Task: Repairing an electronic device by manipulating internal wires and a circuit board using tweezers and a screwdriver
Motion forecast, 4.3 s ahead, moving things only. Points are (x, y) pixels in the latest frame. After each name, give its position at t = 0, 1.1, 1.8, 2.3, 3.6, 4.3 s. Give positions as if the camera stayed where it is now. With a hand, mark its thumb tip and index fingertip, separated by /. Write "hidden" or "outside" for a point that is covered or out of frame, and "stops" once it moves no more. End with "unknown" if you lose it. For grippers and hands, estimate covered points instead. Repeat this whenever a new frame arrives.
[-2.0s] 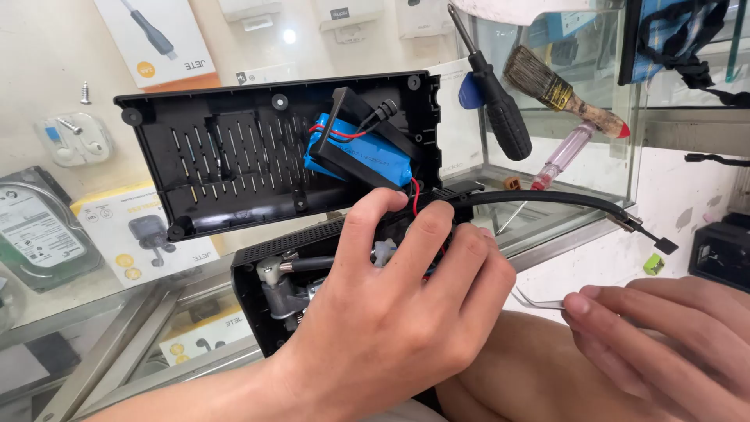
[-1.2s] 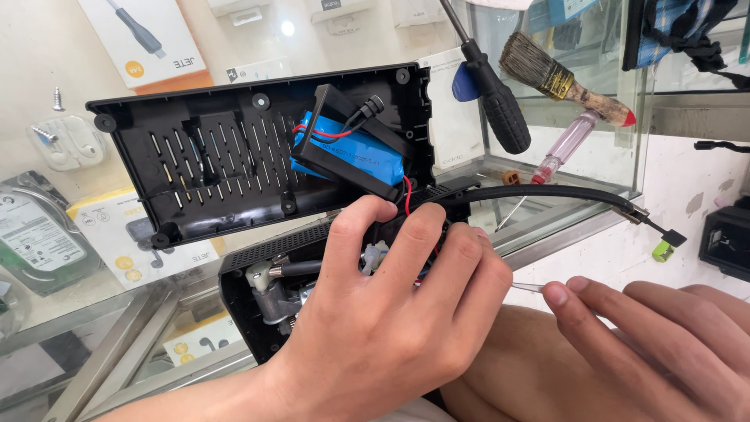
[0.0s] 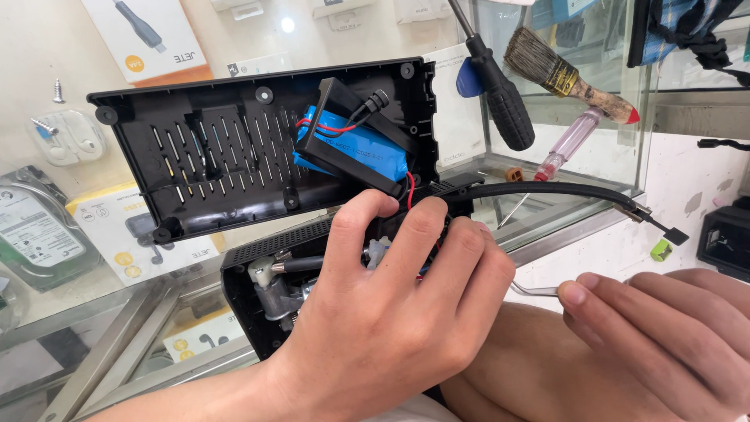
curved metal tweezers: (548, 292) (568, 305) (559, 303) (600, 297) hidden (571, 291)
left hand: (467, 235)/(465, 259) (481, 241)/(462, 261) (464, 238)/(457, 253) (461, 238)/(460, 254) (490, 241)/(482, 255) (478, 235)/(471, 253)
right hand: (580, 296)/(578, 291) (518, 266)/(520, 252) (535, 250)/(537, 264) (562, 269)/(554, 263) (565, 254)/(558, 210) (536, 257)/(530, 253)

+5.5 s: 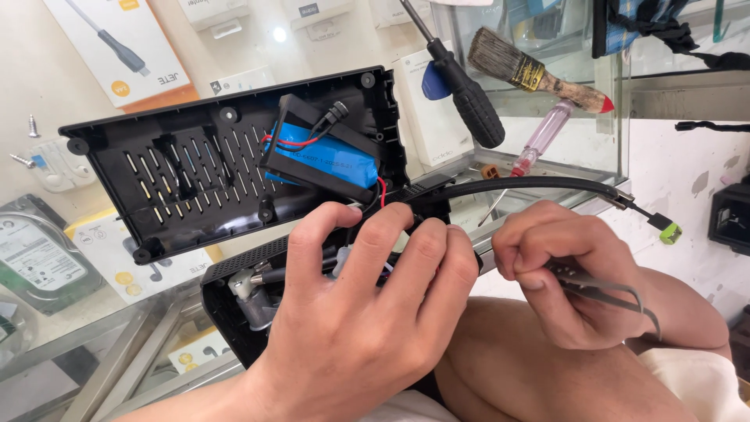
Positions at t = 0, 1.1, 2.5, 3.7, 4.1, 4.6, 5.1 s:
curved metal tweezers: (586, 286) (578, 324) (564, 279) (584, 280) (593, 279) (594, 277) (583, 275)
left hand: (442, 241)/(446, 245) (487, 261)/(481, 245) (437, 242)/(445, 239) (422, 237)/(433, 239) stops
right hand: (529, 274)/(531, 277) (525, 285)/(506, 275) (588, 288)/(533, 271) (566, 277)/(510, 260) (580, 280)/(522, 260) (576, 263)/(505, 249) (569, 260)/(504, 243)

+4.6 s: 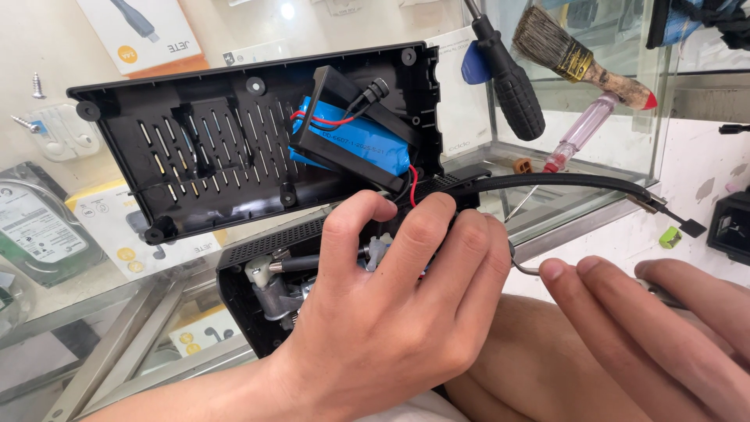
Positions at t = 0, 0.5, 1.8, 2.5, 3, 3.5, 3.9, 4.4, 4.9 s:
curved metal tweezers: (645, 288) (634, 286) (634, 272) (569, 263) (569, 253) (568, 249) (577, 246) (581, 280) (588, 310)
round green circuit board in black holder: (539, 287) (539, 287) (539, 287) (516, 261) (505, 253) (494, 254) (498, 262) (501, 273) (504, 284)
left hand: (468, 236)/(473, 237) (468, 236)/(469, 241) (524, 284)/(527, 253) (525, 262)/(531, 235) (483, 241)/(494, 237) (476, 237)/(473, 256) (468, 243)/(480, 248) (472, 249)/(488, 243) (477, 296)/(485, 247)
right hand: (624, 271)/(543, 251) (618, 268)/(544, 244) (571, 302)/(582, 244) (517, 262)/(496, 235) (510, 256)/(490, 243) (507, 260)/(491, 246) (515, 269)/(502, 259) (520, 294)/(514, 266) (514, 315)/(521, 279)

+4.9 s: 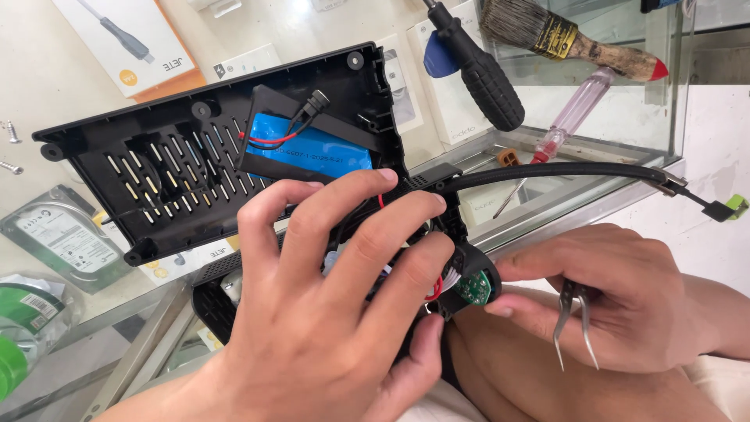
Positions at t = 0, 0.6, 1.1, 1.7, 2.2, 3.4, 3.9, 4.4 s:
curved metal tweezers: (574, 305) (562, 328) (541, 307) (530, 302) (541, 296) (555, 273) (525, 269) (492, 265)
round green circuit board in black holder: (475, 282) (462, 292) (443, 292) (412, 293) (422, 291) hidden hidden hidden
left hand: (426, 301)/(437, 248) (433, 275)/(417, 247) (405, 276)/(411, 249) (358, 241)/(389, 267) (355, 255)/(380, 261) (368, 235)/(389, 258) (370, 233)/(397, 249) (368, 235)/(395, 251)
right hand: (497, 311)/(503, 273) (490, 325)/(497, 286) (480, 318)/(481, 272) (479, 317)/(485, 265) (492, 316)/(491, 265) (566, 281)/(571, 251) unknown

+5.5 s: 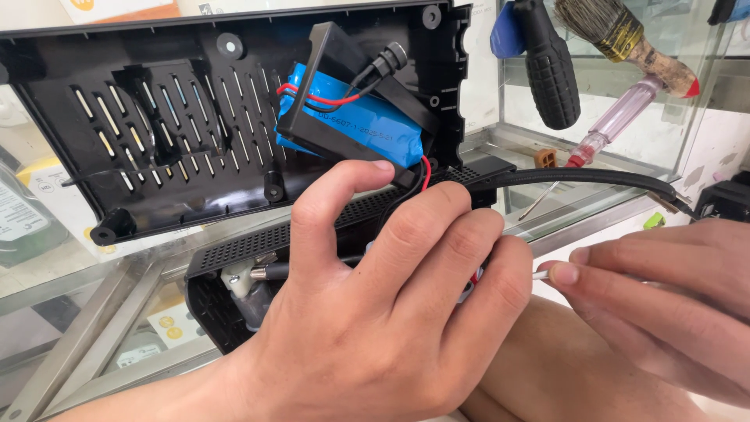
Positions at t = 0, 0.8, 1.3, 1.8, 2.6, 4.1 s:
curved metal tweezers: (543, 275) (545, 280) (542, 276) (530, 273) (529, 280) (524, 284)
left hand: (484, 243)/(492, 258) (480, 243)/(491, 258) (480, 241)/(492, 256) (485, 234)/(497, 246) (505, 239)/(504, 247) (483, 227)/(495, 253)
right hand: (570, 287)/(565, 253) (561, 274)/(567, 262) (555, 278)/(578, 259) (558, 285)/(563, 261) (605, 287)/(562, 282) (602, 266)/(565, 259)

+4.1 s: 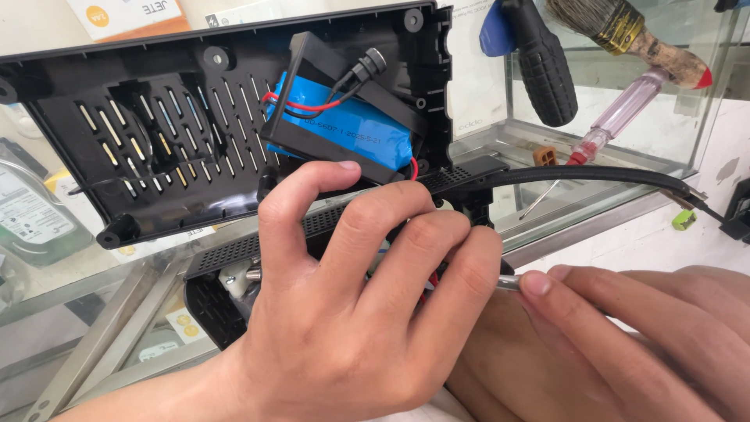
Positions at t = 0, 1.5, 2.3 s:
left hand: (452, 225)/(471, 251) (493, 246)/(472, 250) (475, 236)/(482, 253)
right hand: (589, 264)/(551, 257) (536, 301)/(533, 274) (552, 280)/(534, 267)

